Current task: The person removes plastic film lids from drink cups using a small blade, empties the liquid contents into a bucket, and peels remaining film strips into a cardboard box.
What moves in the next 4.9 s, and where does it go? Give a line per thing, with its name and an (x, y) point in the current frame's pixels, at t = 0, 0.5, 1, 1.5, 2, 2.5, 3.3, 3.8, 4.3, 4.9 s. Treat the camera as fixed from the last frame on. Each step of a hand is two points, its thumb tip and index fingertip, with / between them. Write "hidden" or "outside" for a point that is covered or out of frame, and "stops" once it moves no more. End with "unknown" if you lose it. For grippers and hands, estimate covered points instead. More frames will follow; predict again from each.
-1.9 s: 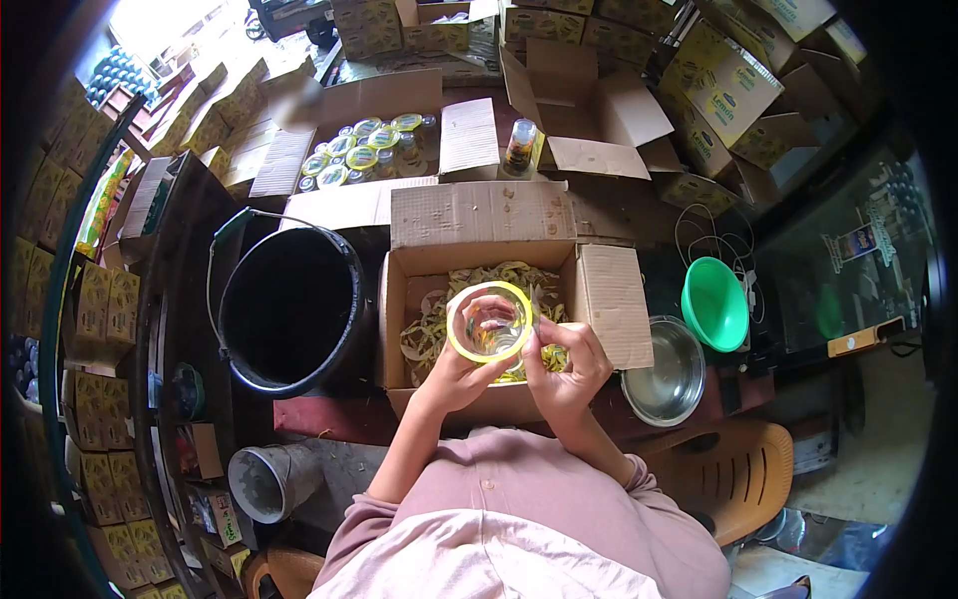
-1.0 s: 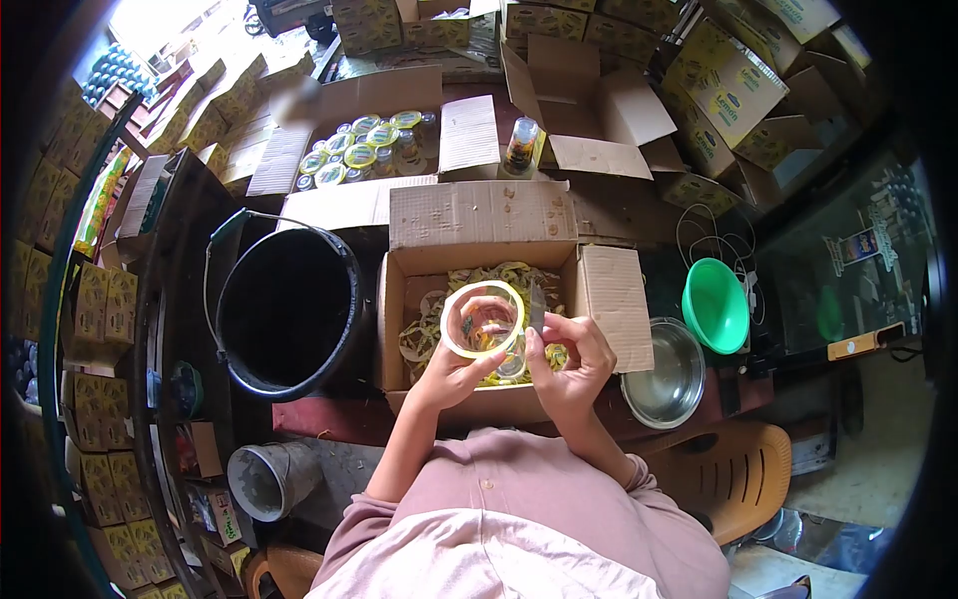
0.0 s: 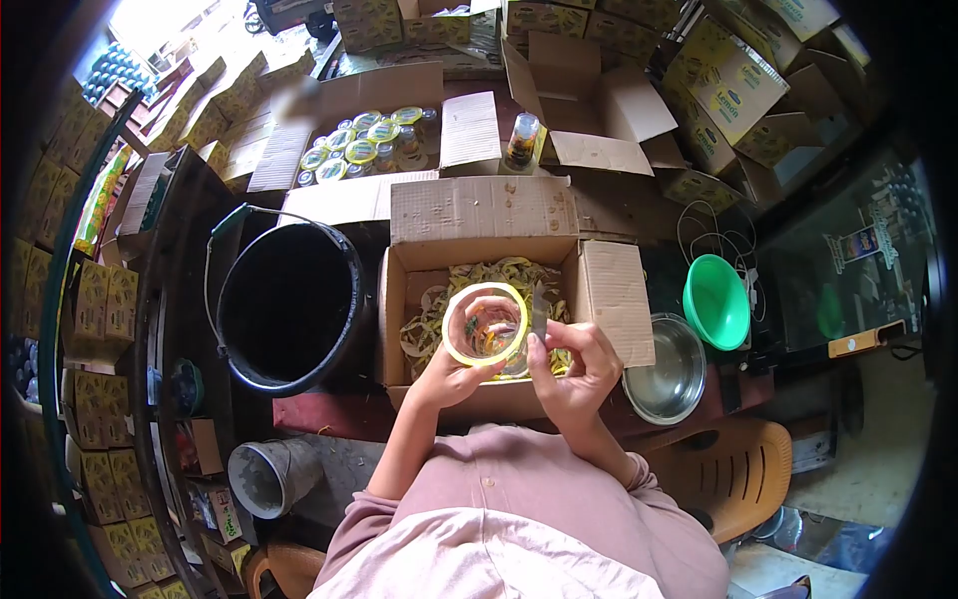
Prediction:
yellow film rim strip: (485, 286) (493, 290) (498, 301) (497, 298) (484, 295) (489, 297) (491, 304) (491, 303) (482, 278) (487, 287)
left hand: (510, 363)/(490, 292) (518, 371)/(496, 295) (513, 380)/(506, 313) (515, 379)/(506, 309) (504, 382)/(493, 297) (513, 375)/(495, 297) (507, 390)/(507, 321) (513, 391)/(507, 313) (498, 351)/(488, 287) (508, 363)/(493, 291)

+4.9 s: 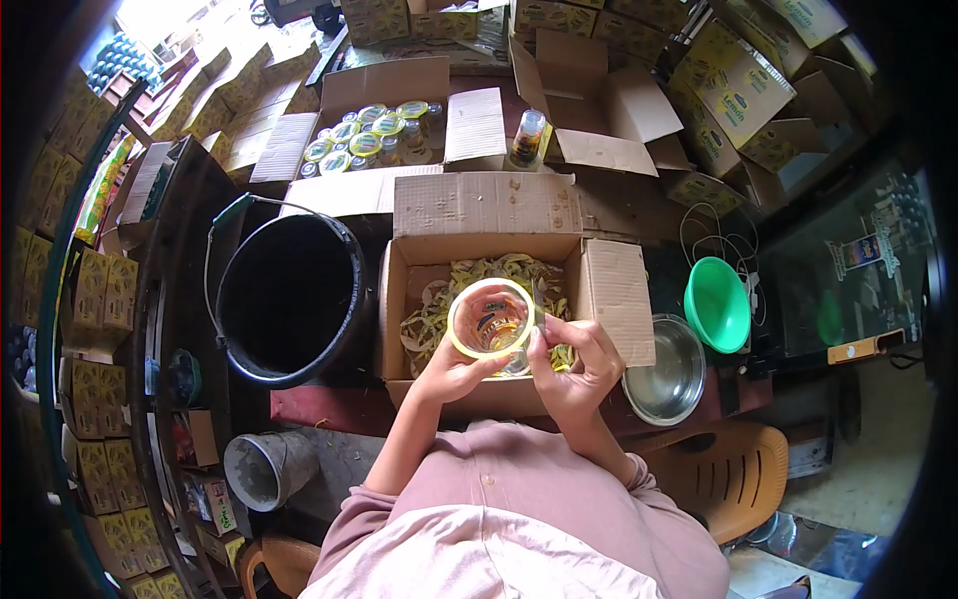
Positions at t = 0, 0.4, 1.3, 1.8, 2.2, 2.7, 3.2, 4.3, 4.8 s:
clear printed plastic cup: (494, 323) (500, 335) (450, 363) (447, 377) (451, 380) (478, 361) (475, 374) (472, 402) (438, 287)
small metal blade: (537, 313) (540, 296) (592, 349) (599, 356) hidden hidden hidden hidden (595, 354)
yellow film rim strip: (491, 282) (498, 293) (429, 310) (433, 320) (441, 324) (483, 319) (484, 331) (487, 398) (437, 248)
left hand: (510, 359)/(497, 286) (512, 377)/(502, 297) (403, 343)/(492, 288) (402, 356)/(501, 302) (407, 367)/(504, 310) (486, 396)/(495, 297) (482, 406)/(500, 300) (460, 411)/(520, 388) (458, 313)/(415, 261)
right hand: (538, 334)/(546, 319) (538, 326)/(548, 309) (591, 352)/(606, 333) (599, 355)/(614, 340) (513, 319)/(521, 301) (523, 316)/(520, 306) (499, 334)/(504, 329) (409, 326)/(413, 321) (533, 311)/(528, 301)

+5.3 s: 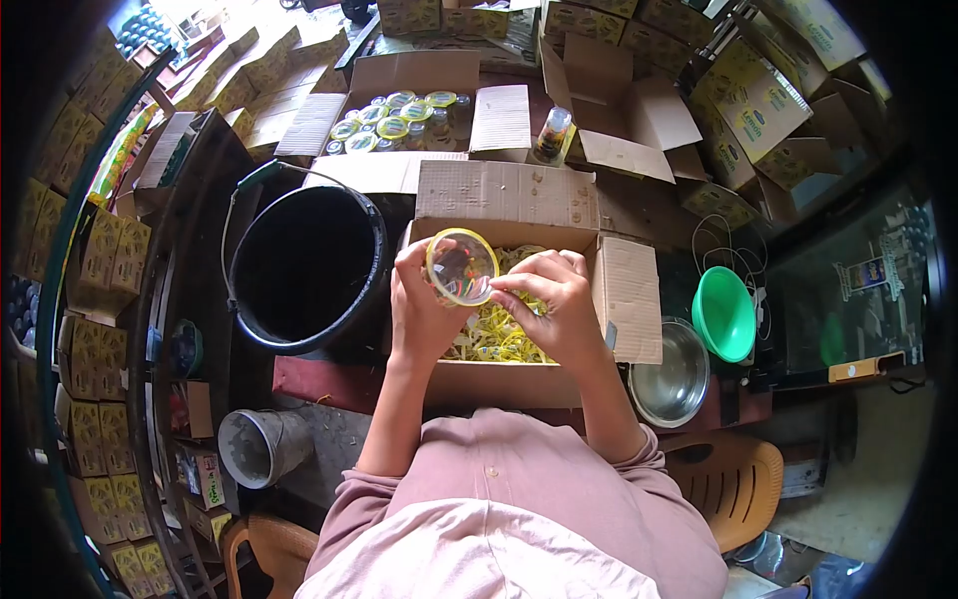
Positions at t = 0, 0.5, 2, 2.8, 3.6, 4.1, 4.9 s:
clear printed plastic cup: (461, 271) (471, 286) (514, 344) (494, 320) (339, 266) (341, 255) (423, 202)
yellow film rim strip: (464, 232) (485, 253) (475, 222) hidden hidden hidden hidden
left hand: (489, 283)/(436, 248) (488, 295)/(449, 254) (525, 379)/(547, 332) (507, 354)/(507, 289) (298, 276)/(326, 244) (324, 316)/(347, 292) (314, 356)/(312, 354)
right hand: (499, 297)/(499, 284) (516, 302)/(518, 295) (475, 197)/(479, 193) (559, 291)/(547, 267) (456, 282)/(467, 219) (353, 267)/(345, 227) (467, 184)/(457, 195)

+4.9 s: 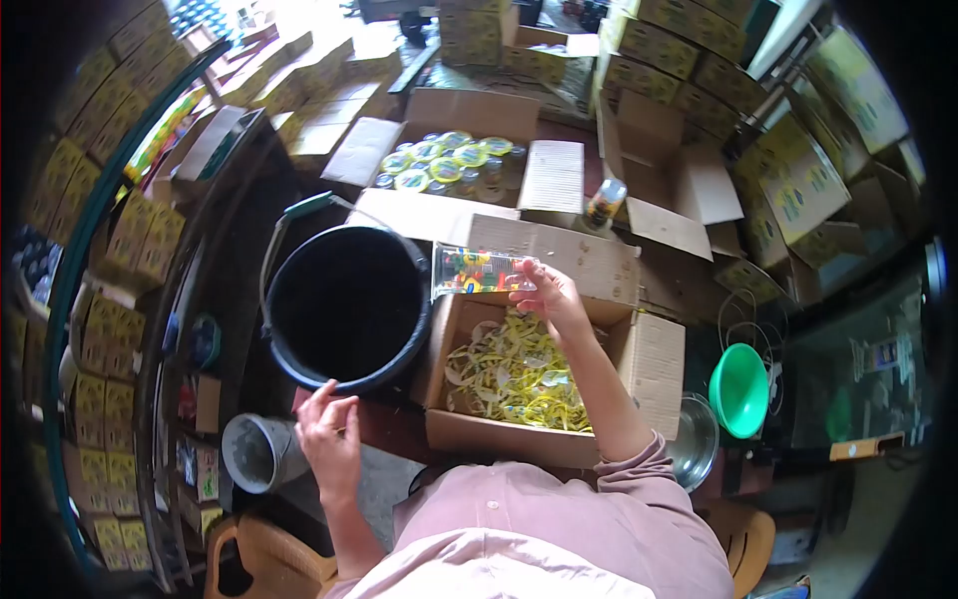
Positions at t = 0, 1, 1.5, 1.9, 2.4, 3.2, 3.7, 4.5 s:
clear printed plastic cup: (479, 271) (603, 199) stops
drink cup with yellow lemon lid: (493, 172) (493, 172) (493, 172) (470, 182) (489, 195) (496, 188) (522, 234) (353, 363)
left hand: (354, 408)/(351, 405) (360, 336)/(337, 317) (342, 332)/(308, 307) (345, 334)/(312, 307) (328, 336)/(312, 324) (329, 325)/(315, 319) (402, 355)/(365, 314) (347, 369)/(317, 317)
right hand: (527, 263)/(513, 267) (599, 198)/(612, 184) (533, 169)/(524, 139) (453, 176)/(478, 179) (481, 190)/(495, 195) (508, 184)/(498, 179) (547, 265)/(561, 233) (624, 428)/(637, 432)

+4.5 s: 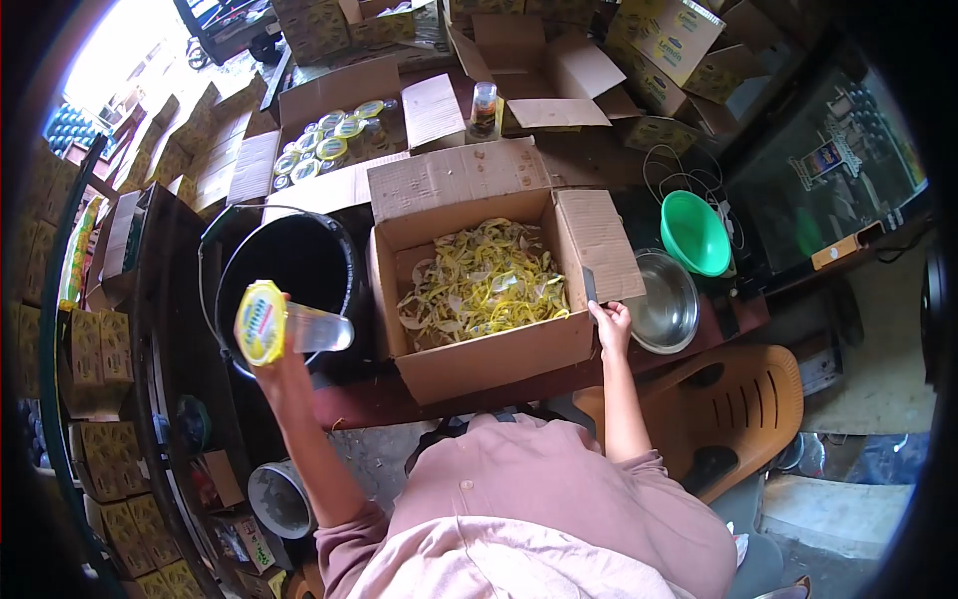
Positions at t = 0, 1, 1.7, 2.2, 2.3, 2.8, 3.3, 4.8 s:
small metal blade: (590, 288) (596, 342) (267, 297) (259, 305) (260, 305) (271, 308) (291, 310) (272, 307)
drink cup with yellow lemon lid: (295, 326) (272, 319) (280, 317) (279, 316) (280, 316) (280, 315) (278, 314) (287, 316)
right hand: (591, 302)/(606, 302) (594, 363)/(601, 352) (285, 307)/(261, 298) (282, 320)/(260, 308) (282, 321)/(261, 309) (293, 323)/(270, 312) (311, 315)/(284, 310) (283, 292)/(265, 306)

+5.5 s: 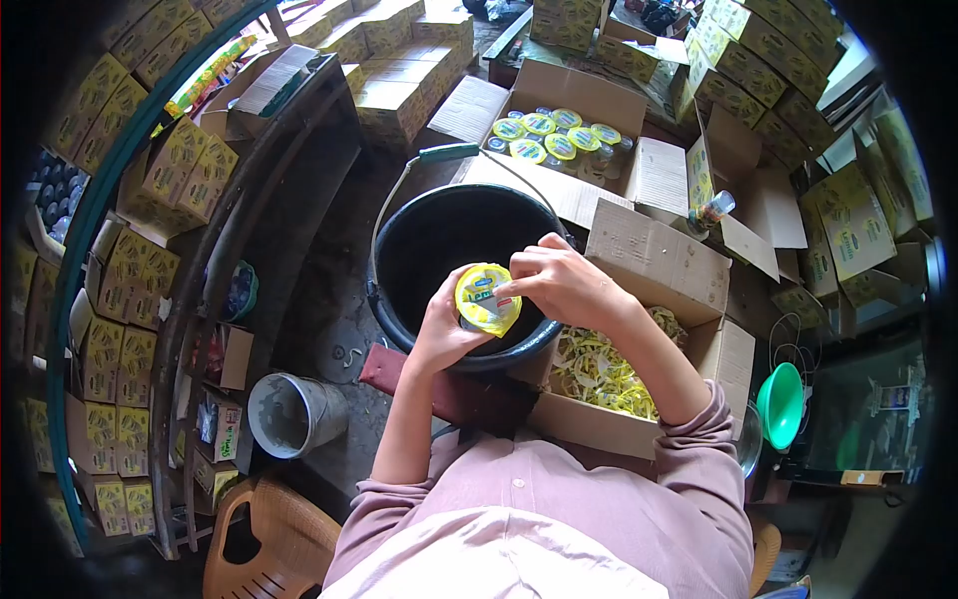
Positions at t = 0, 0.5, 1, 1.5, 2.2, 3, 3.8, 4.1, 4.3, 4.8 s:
small metal blade: (485, 294) (537, 275) (589, 307) (630, 330) (648, 336) (632, 324) (632, 305) (609, 277) (612, 277) (579, 285)
drink cup with yellow lemon lid: (486, 301) (490, 294) (459, 286) (439, 257) (442, 257) (448, 293) (483, 265) (480, 268) (466, 258) (518, 283)
left hand: (507, 330)/(490, 271) (508, 319)/(490, 266) (482, 309)/(484, 267) (452, 294)/(456, 270) (453, 282)/(459, 265) (461, 324)/(460, 290) (496, 273)/(479, 229) (502, 293)/(478, 232) (461, 281)/(470, 234) (536, 311)/(516, 259)
right hand: (526, 296)/(504, 298) (584, 279)/(561, 277) (608, 328)/(603, 310) (642, 354)/(647, 334) (648, 363)/(662, 342) (633, 353)/(646, 329) (626, 328)/(637, 306) (606, 310)/(613, 287) (604, 308)/(614, 286) (612, 306)/(608, 295)

